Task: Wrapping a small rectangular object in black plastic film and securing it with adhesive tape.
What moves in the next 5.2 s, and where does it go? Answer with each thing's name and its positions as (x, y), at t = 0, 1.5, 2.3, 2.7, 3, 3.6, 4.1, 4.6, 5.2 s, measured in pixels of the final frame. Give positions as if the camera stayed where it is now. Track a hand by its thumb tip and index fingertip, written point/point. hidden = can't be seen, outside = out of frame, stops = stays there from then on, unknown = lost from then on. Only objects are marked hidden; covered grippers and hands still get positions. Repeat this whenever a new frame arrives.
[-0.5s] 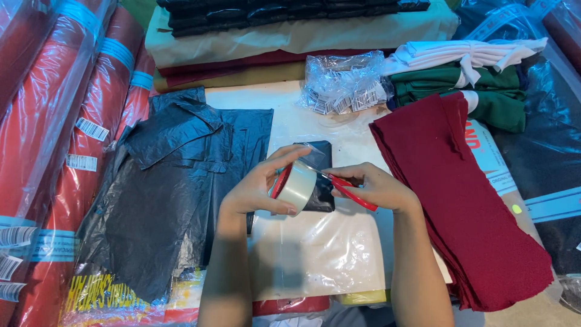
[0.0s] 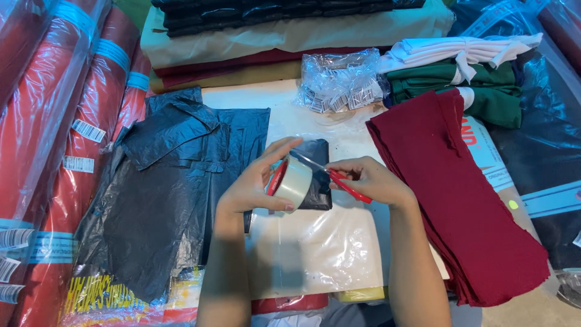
roll of clear tape with red core: (290, 182) (247, 145) stops
red-handled scissors: (338, 178) (347, 142) (358, 145) stops
small black plastic-wrapped package: (313, 174) (318, 180) (304, 166) (304, 168) (302, 170) (303, 171) (307, 179) (326, 205) (321, 203)
short strip of clear tape: (296, 148) (287, 122) (263, 115) (250, 113) (250, 113) (254, 112) (266, 111) (327, 127) (315, 126)
left hand: (298, 213)/(302, 140) (318, 161)/(288, 125) (289, 151)/(263, 115) (283, 143)/(249, 118) (287, 139)/(244, 113) (297, 142)/(250, 112) (305, 159)/(263, 113) (338, 191)/(319, 128) (332, 187)/(314, 126)
right hand: (339, 183)/(326, 168) (327, 157)/(329, 146) (309, 139)/(322, 133) (304, 145)/(309, 137) (300, 147)/(307, 133) (307, 145)/(306, 131) (336, 122)/(315, 126) (351, 115)/(337, 127) (360, 118)/(331, 127)

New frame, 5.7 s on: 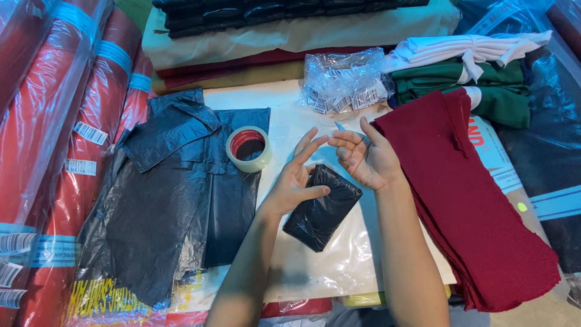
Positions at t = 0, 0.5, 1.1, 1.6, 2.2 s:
small black plastic-wrapped package: (322, 207) (317, 196) (306, 176) stops
short strip of clear tape: (327, 138) (377, 113) (305, 160) (302, 157) (301, 155)
left hand: (336, 189)/(327, 137) (327, 175)/(313, 135) (302, 150)/(286, 131) (306, 153)/(295, 144) (294, 150)/(291, 135)
right hand: (368, 117)/(337, 132) (393, 108)/(375, 113) (312, 152)/(313, 129) (311, 149)/(339, 112) (308, 154)/(336, 111)

